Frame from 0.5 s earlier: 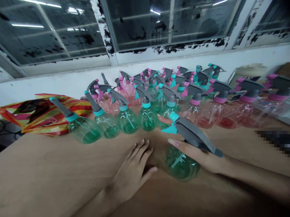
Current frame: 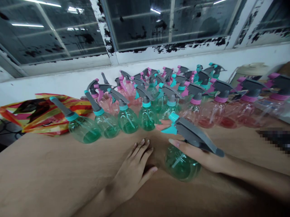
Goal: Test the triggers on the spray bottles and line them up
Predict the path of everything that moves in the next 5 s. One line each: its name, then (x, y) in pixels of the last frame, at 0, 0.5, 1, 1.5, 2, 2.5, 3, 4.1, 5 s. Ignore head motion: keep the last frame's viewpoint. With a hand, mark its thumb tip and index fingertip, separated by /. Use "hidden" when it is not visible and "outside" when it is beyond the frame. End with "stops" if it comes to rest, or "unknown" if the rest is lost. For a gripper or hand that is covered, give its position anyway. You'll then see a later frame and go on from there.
green spray bottle: (186, 153) (187, 153) (186, 153) (187, 153) (187, 156) (161, 163) (73, 181) (56, 133) (53, 129)
green spray bottle: (78, 124) (78, 124) (78, 124) (78, 124) (78, 124) (78, 124) (78, 124) (80, 132) (103, 180)
left hand: (156, 168)/(153, 149) (156, 168)/(153, 148) (156, 168)/(153, 148) (155, 168)/(153, 148) (156, 169)/(154, 148) (166, 189)/(151, 145) (93, 188)/(83, 159) (64, 140)/(55, 130) (111, 204)/(100, 171)
right hand: (170, 143)/(162, 128) (171, 140)/(171, 144) (171, 141)/(185, 146) (169, 140)/(166, 137) (171, 144)/(164, 134) (148, 147)/(143, 130) (48, 193)/(52, 149) (73, 132)/(78, 124) (84, 212)/(100, 170)

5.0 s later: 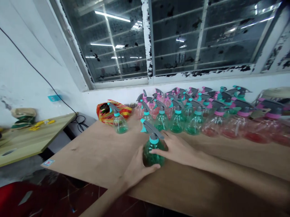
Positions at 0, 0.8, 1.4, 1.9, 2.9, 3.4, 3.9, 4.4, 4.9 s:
green spray bottle: (154, 146) (220, 143) stops
left hand: (157, 163)/(150, 143) (209, 177)/(202, 139) (204, 174)/(198, 145) (205, 170)/(198, 144) (202, 164)/(196, 144) (201, 163)/(193, 144) (193, 155)/(192, 144) (190, 153)/(191, 144) (190, 154)/(192, 144)
right hand: (152, 151)/(154, 139) (207, 131)/(201, 127) (210, 131)/(205, 132) (209, 132)/(202, 127) (211, 131)/(208, 135) (209, 131)/(201, 120) (208, 132)/(201, 125) (210, 130)/(206, 131) unknown

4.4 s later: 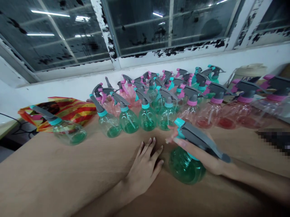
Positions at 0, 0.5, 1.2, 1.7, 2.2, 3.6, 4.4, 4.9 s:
green spray bottle: (190, 156) (190, 157) (190, 157) (190, 156) hidden (127, 180) (83, 135) (85, 130)
left hand: (161, 161)/(162, 147) (161, 162)/(163, 147) (161, 162)/(162, 147) (160, 162)/(162, 147) (161, 162)/(163, 148) (143, 197)/(126, 161) (89, 146)/(79, 138) (89, 140)/(81, 129)

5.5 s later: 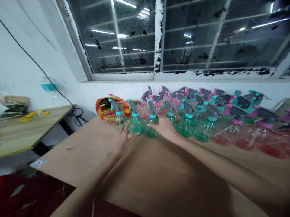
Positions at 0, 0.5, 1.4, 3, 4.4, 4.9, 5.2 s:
green spray bottle: (153, 122) (166, 148) (230, 167) (235, 158) hidden (242, 161) (240, 162)
right hand: (149, 124)/(154, 117) (167, 156)/(170, 142) (229, 149)/(218, 139) (224, 144)/(218, 140) unknown

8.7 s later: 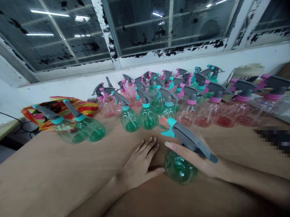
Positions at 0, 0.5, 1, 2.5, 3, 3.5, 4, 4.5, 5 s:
green spray bottle: (184, 157) (185, 157) (184, 157) (181, 161) (182, 162) (182, 156) (108, 142) (108, 125) (106, 124)
left hand: (165, 172)/(159, 145) (165, 172)/(159, 145) (164, 172)/(159, 145) (165, 172)/(158, 146) (164, 171)/(159, 146) (141, 165)/(142, 147) (101, 153)/(104, 154) (98, 155)/(101, 159) (100, 151)/(102, 155)
right hand: (168, 146)/(164, 137) (169, 144)/(166, 143) (168, 150)/(163, 137) (167, 148)/(161, 134) (167, 150)/(161, 132) (178, 163)/(181, 150) (102, 145)/(109, 132) (100, 125)/(108, 118) (120, 123)/(125, 121)

